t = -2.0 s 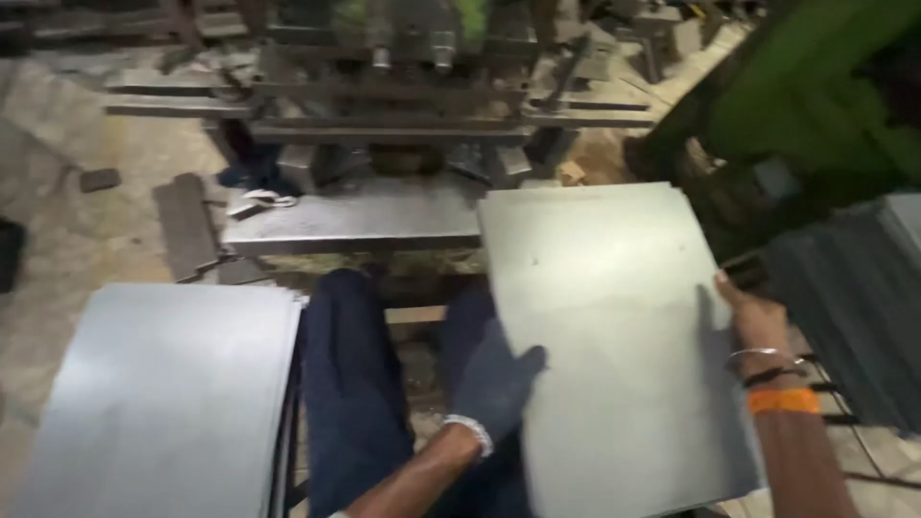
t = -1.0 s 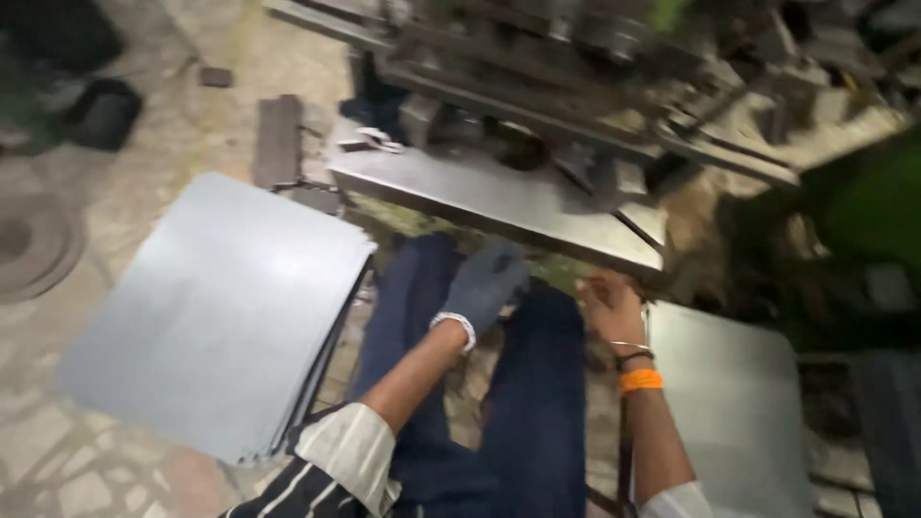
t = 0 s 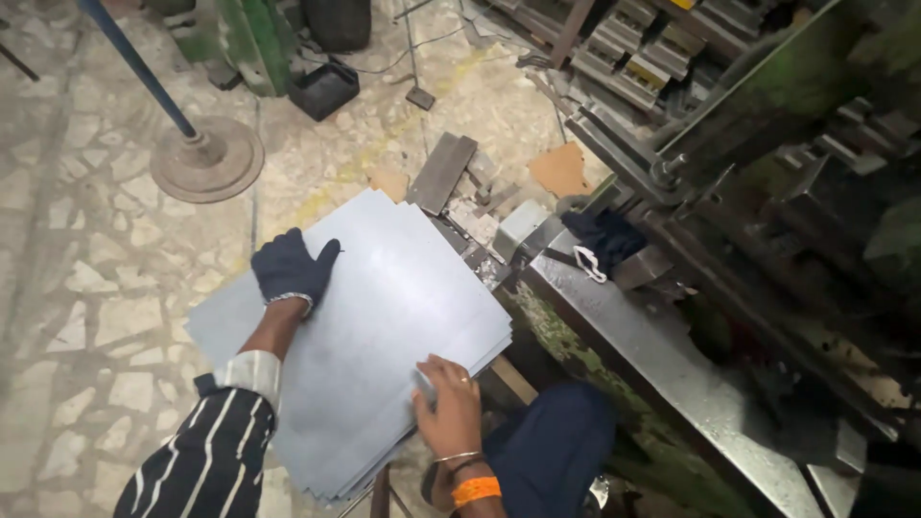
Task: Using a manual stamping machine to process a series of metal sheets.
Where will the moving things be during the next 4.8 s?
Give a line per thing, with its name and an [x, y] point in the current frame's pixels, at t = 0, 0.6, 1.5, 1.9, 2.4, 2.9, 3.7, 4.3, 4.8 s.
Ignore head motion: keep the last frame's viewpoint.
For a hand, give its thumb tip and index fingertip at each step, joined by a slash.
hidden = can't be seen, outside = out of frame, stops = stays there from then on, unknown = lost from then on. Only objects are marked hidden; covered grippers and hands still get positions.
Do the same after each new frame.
grey metal sheet: [360, 328] [338, 305] [403, 330] [462, 341] [617, 382] [695, 389] [711, 356] stops
left hand: [336, 243]/[298, 248] [316, 236]/[286, 243] [306, 322]/[302, 298] [374, 360]/[382, 320] [559, 384]/[567, 353] [642, 362]/[653, 328] [669, 304]/[661, 302] [680, 311]/[669, 299] [683, 306]/[673, 299]
right hand: [418, 397]/[418, 369] [406, 414]/[415, 376] [521, 366]/[523, 343] [591, 428]/[593, 391] [765, 498]/[774, 463] [833, 510]/[837, 491] [864, 454]/[858, 432] [864, 458]/[866, 431] [876, 464]/[872, 442]

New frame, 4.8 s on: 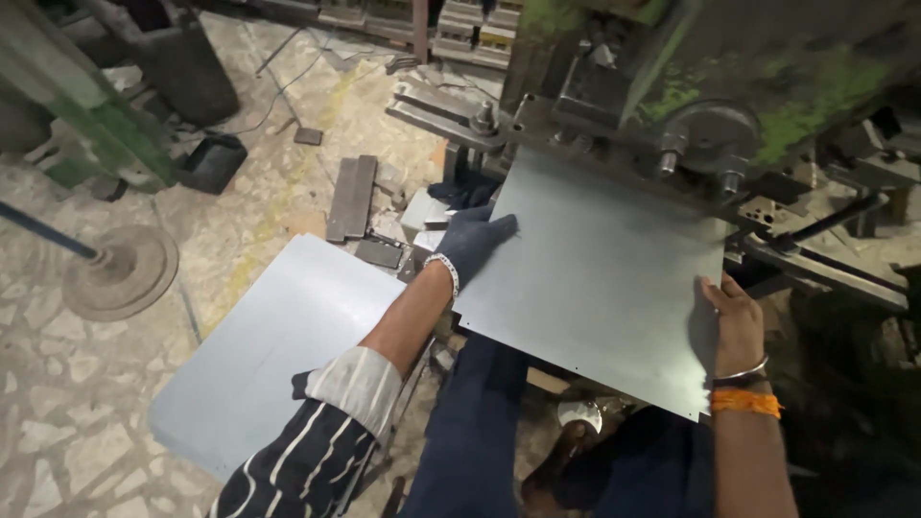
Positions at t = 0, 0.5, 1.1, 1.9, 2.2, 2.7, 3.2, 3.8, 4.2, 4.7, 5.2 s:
grey metal sheet: [602, 268] [603, 271] [605, 270] [599, 261] [594, 261] [587, 281] [535, 402] [536, 390] [546, 387] stops
grey metal sheet: [285, 350] [285, 350] [285, 350] [285, 350] [285, 350] [285, 350] [285, 350] [285, 350] [285, 350] [270, 365] [226, 305]
left hand: [511, 223]/[511, 223] [515, 227]/[516, 229] [528, 226]/[519, 221] [531, 224]/[516, 220] [528, 223]/[515, 216] [514, 269]/[503, 237] [474, 365]/[465, 341] [472, 315]/[467, 319] [387, 318]/[383, 301] [212, 305]/[178, 329] [125, 234]/[113, 267]
right hand: [711, 285]/[705, 270] [713, 286]/[702, 281] [709, 279]/[708, 281] [705, 277]/[707, 277] [703, 271]/[712, 269] [732, 326]/[717, 309] [645, 426]/[651, 412] [632, 417]/[659, 407] [476, 388]/[473, 361] [384, 373]/[376, 356] [393, 359]/[385, 338]

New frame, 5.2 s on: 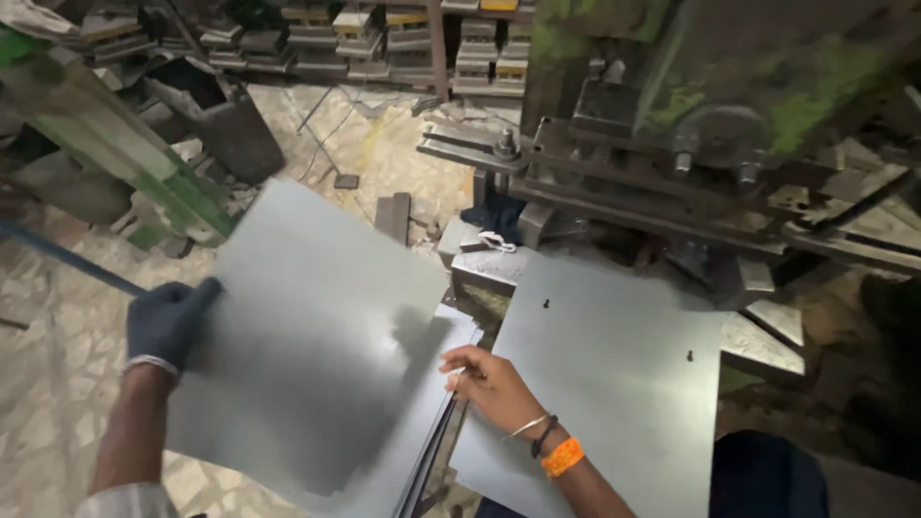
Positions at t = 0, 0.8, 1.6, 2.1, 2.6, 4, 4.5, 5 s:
grey metal sheet: [295, 342] [642, 368] [649, 291] [653, 291] [658, 292] [641, 306] [614, 427] [607, 414]
left hand: [210, 286]/[201, 316] [531, 331]/[511, 285] [574, 250]/[541, 230] [589, 244]/[556, 232] [592, 242]/[562, 235] [591, 260]/[543, 253] [544, 382]/[524, 359] [554, 372]/[520, 323]
right hand: [453, 381]/[443, 362] [758, 382]/[758, 350] [746, 296]/[747, 292] [743, 292]/[746, 286] [753, 295]/[755, 295] [758, 317]/[777, 300] [719, 455]/[734, 431] [673, 434]/[727, 418]

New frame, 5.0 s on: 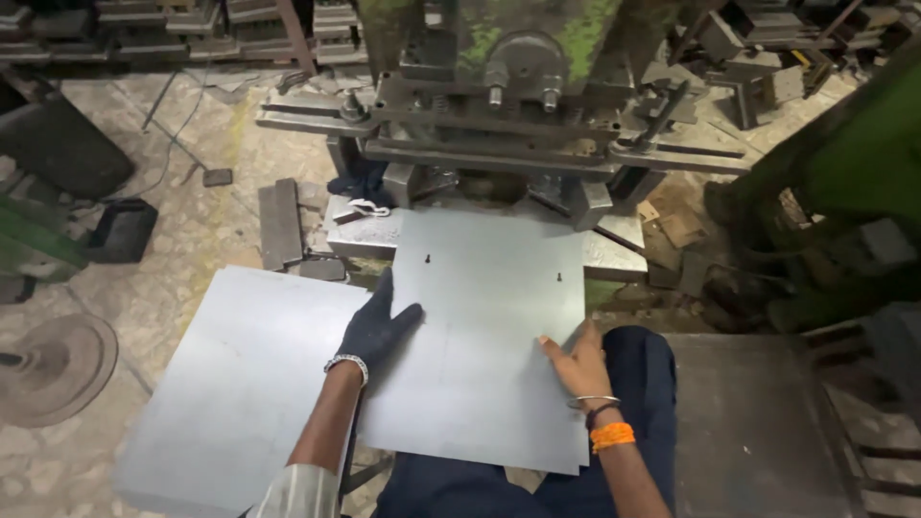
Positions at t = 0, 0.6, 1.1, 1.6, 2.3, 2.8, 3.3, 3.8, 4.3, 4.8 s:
grey metal sheet: [242, 386] [241, 381] [253, 388] [237, 381] [267, 386] [189, 350] [445, 313] [491, 226] [490, 211] [489, 211]
left hand: [421, 305]/[389, 270] [255, 328]/[206, 314] [185, 352]/[153, 373] [220, 329]/[171, 316] [160, 336]/[156, 357] [42, 272]/[43, 294] [302, 314]/[305, 291] [403, 224]/[394, 212] [412, 197]/[401, 196] [408, 198]/[398, 196]
right hand: [538, 336]/[582, 314] [330, 356]/[321, 339] [343, 392]/[334, 359] [325, 403]/[335, 365] [304, 418]/[305, 390] [336, 344]/[340, 319] [556, 332]/[561, 303] [596, 229]/[597, 220] [579, 205]/[585, 204] [574, 201]/[585, 204]

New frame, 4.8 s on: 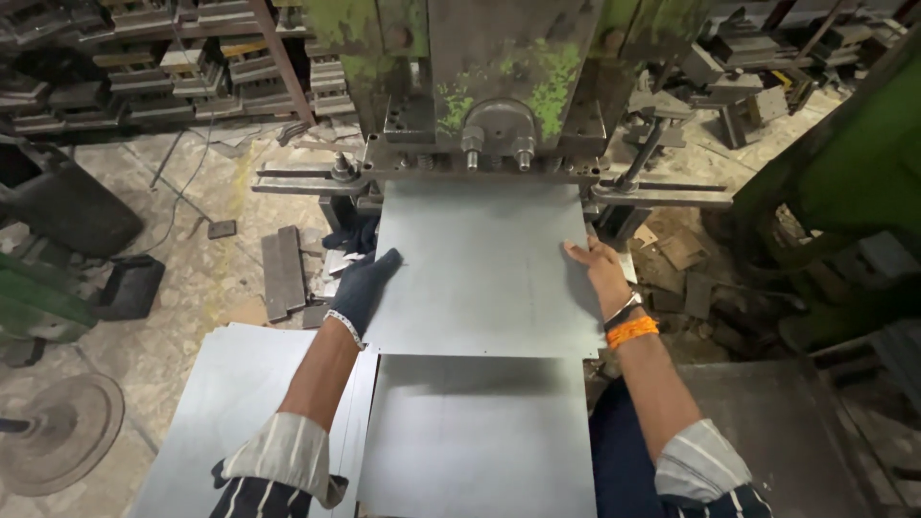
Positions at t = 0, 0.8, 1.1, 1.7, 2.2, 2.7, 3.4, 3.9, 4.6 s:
grey metal sheet: [482, 259] [486, 277] [477, 396] [485, 369] stops
grey metal sheet: [230, 420] [230, 420] [230, 420] [230, 420] [241, 431] [189, 407] [487, 314] [484, 254] [482, 255]
left hand: [397, 257]/[389, 253] [411, 276]/[381, 264] [378, 440]/[366, 391] [344, 368]/[346, 345] [194, 398]/[141, 432] [50, 387]/[55, 424] [383, 327]/[379, 302] [395, 250]/[407, 241] [404, 242]/[389, 234]
right hand: [566, 248]/[578, 251] [569, 274]/[575, 254] [570, 416]/[573, 379] [524, 356]/[526, 331] [326, 418]/[313, 400] [357, 405]/[346, 380] [583, 324]/[580, 299] [566, 243]/[570, 227] [567, 237]/[571, 230]

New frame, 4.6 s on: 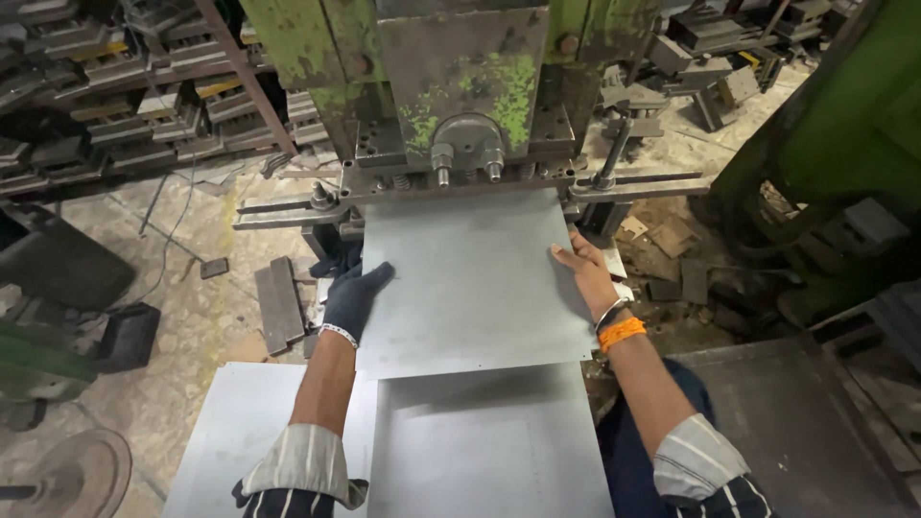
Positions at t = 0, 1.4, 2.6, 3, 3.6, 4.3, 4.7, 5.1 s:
grey metal sheet: [472, 273] [475, 341] [486, 441] stops
grey metal sheet: [242, 439] [242, 439] [235, 477] [236, 483] [289, 402] [464, 306] [466, 279] [469, 278]
left hand: [392, 272]/[377, 264] [407, 347]/[379, 323] [217, 444]/[154, 474] [186, 443]/[166, 481] [230, 384]/[232, 366] [377, 302]/[368, 289] [401, 260]/[374, 262] [395, 257]/[372, 255]
right hand: [552, 248]/[555, 240] [562, 335]/[575, 304] [322, 446]/[308, 439] [333, 448]/[322, 443] [432, 389]/[438, 362] [559, 288]/[567, 271] [555, 247]/[562, 241] [554, 250]/[556, 238]

